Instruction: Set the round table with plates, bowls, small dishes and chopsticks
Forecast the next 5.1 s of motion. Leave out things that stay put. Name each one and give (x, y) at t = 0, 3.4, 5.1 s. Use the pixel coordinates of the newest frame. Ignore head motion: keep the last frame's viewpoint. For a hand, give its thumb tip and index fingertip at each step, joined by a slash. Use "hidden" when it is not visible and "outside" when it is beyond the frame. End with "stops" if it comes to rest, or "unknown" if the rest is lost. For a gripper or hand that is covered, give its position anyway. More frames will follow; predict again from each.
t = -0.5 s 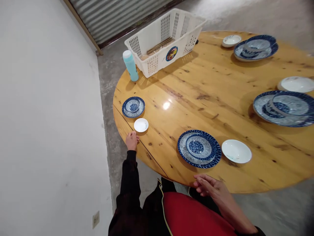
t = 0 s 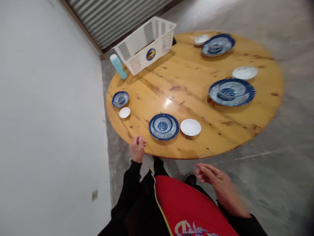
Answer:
left hand: (141, 139)/(143, 141) outside (206, 17)/(204, 24)
right hand: (198, 167)/(196, 167) outside (149, 51)/(147, 52)

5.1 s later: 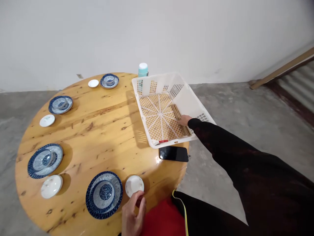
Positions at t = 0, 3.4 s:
bundle of wooden chopsticks: (180, 120) (116, 125)
left hand: (142, 198)/(144, 194) (98, 216)/(102, 210)
right hand: (176, 122)/(179, 121) (116, 131)/(119, 128)

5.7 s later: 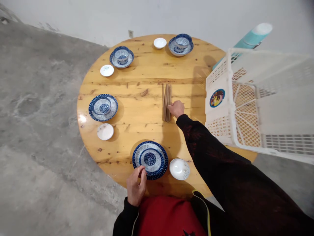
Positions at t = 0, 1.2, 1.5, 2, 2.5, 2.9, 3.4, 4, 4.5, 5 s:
pair of wooden chopsticks: hidden (192, 122) (205, 139) (186, 169) (180, 165) (178, 164) (177, 161) (177, 167) stops
left hand: (143, 171)/(146, 168) (149, 178)/(151, 174) (177, 184)/(176, 177) (183, 193)/(182, 197) (179, 187)/(178, 192) (179, 186)/(178, 191) (175, 185)/(176, 189) (162, 188)/(161, 183) (155, 185)/(156, 179) (153, 186)/(154, 181)

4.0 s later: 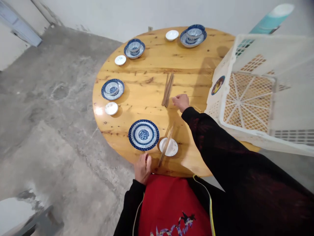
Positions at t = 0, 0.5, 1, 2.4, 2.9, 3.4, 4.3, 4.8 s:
pair of wooden chopsticks: hidden hidden hidden (183, 93) (192, 100) (213, 112) (94, 154) (105, 114)
left hand: (149, 157)/(149, 155) (143, 152)/(145, 150) (140, 153)/(144, 151) (146, 156)/(148, 153) (149, 160)/(151, 157) (149, 162)/(152, 160) (87, 163)/(94, 166) (94, 122)/(96, 126)
right hand: (173, 99)/(172, 102) (169, 97)/(171, 97) (168, 96)/(171, 96) (180, 102)/(181, 102) (183, 109)/(182, 108) (185, 123)/(184, 124) (93, 151)/(103, 150) (118, 108)/(119, 110)

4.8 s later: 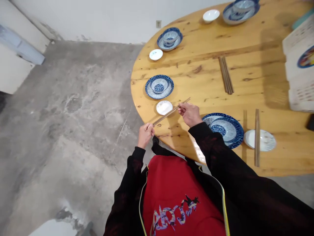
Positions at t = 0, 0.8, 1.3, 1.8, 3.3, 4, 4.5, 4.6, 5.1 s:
pair of wooden chopsticks: (170, 113) (167, 103) (168, 102) (166, 105) stops
pair of wooden chopsticks: hidden hidden hidden hidden hidden hidden (230, 73) (232, 72) (237, 71)
left hand: (152, 125)/(154, 130) (151, 111)/(150, 116) (151, 109)/(149, 115) (148, 106)/(149, 113) (144, 100)/(144, 108) (145, 99)/(145, 109) (147, 102)/(148, 109) (149, 101)/(150, 107) (155, 98)/(157, 104)
right hand: (178, 104)/(182, 106) (175, 96)/(179, 99) (177, 94)/(180, 99) (185, 98)/(183, 102) (232, 78)/(231, 81) (230, 79)/(232, 81) (231, 84)/(237, 85) (231, 84)/(236, 85) (231, 86)/(240, 84)

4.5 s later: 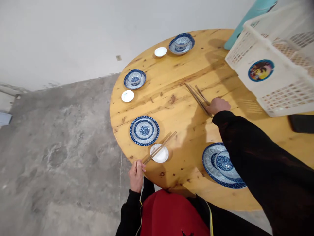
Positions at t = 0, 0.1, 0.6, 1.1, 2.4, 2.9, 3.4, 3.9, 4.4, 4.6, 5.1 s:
pair of wooden chopsticks: (201, 96) (203, 96) (206, 95) (192, 92) (119, 96) (124, 93) (128, 91) stops
left hand: (139, 160)/(143, 163) (141, 159)/(145, 161) (147, 156)/(151, 158) (132, 143)/(135, 145) (109, 106)/(111, 113) (112, 101)/(113, 108) (118, 98)/(116, 101) (118, 97)/(116, 100) (116, 87)/(116, 94) (115, 83)/(117, 91) (114, 87)/(117, 92)
right hand: (208, 107)/(213, 105) (208, 107)/(212, 105) (208, 108)/(215, 105) (185, 107)/(185, 109) (111, 99)/(114, 104) (127, 89)/(130, 96) (138, 90)/(138, 93) (136, 88)/(137, 93) (159, 91)/(157, 93) (175, 94)/(176, 93) (189, 94)/(195, 94)

